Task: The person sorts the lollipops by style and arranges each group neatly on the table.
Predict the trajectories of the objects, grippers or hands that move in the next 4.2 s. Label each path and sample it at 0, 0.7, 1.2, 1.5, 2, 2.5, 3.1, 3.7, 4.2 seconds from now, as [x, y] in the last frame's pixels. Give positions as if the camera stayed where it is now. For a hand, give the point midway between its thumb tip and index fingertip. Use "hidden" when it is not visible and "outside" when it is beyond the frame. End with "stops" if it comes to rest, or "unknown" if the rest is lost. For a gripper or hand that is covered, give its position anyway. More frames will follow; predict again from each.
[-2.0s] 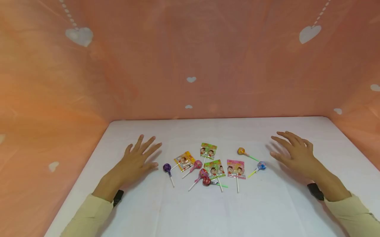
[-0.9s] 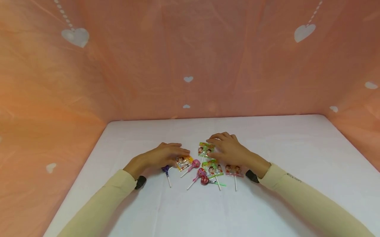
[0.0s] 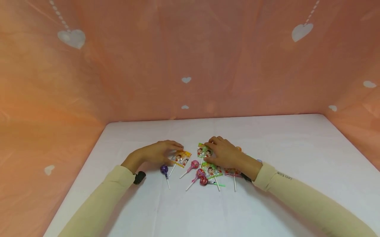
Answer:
flat lollipop in orange wrapper: [181, 159] [181, 156] [179, 155] [177, 153] [172, 145] stops
left hand: [176, 157] [177, 157] [176, 155] [174, 154] [168, 146] [168, 143] stops

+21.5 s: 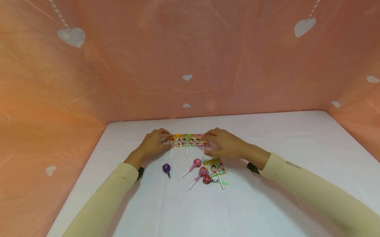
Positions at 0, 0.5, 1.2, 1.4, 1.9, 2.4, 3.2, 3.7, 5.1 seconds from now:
flat lollipop in green wrapper: [215, 168] [214, 168] [216, 171] [216, 172] [218, 174] [219, 171] [213, 163] [215, 163] [215, 157]
red round lollipop with green stick: [207, 179] [207, 179] [207, 179] [207, 181] [207, 182] [208, 182] [207, 181] [214, 186] [215, 187]
right hand: [200, 147] [211, 167] [214, 170] [216, 172] [218, 175] [219, 172] [210, 163] [212, 165] [213, 158]

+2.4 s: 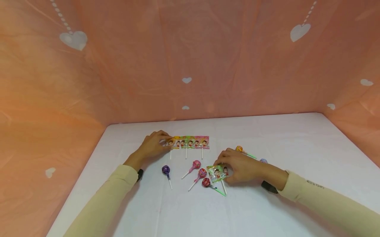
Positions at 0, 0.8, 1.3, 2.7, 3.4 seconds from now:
flat lollipop in green wrapper: [218, 172] [212, 164] [214, 164] [214, 158] [212, 153]
red round lollipop with green stick: [207, 183] [206, 182] [213, 187] stops
right hand: [218, 173] [209, 164] [211, 166] [212, 159] [210, 154]

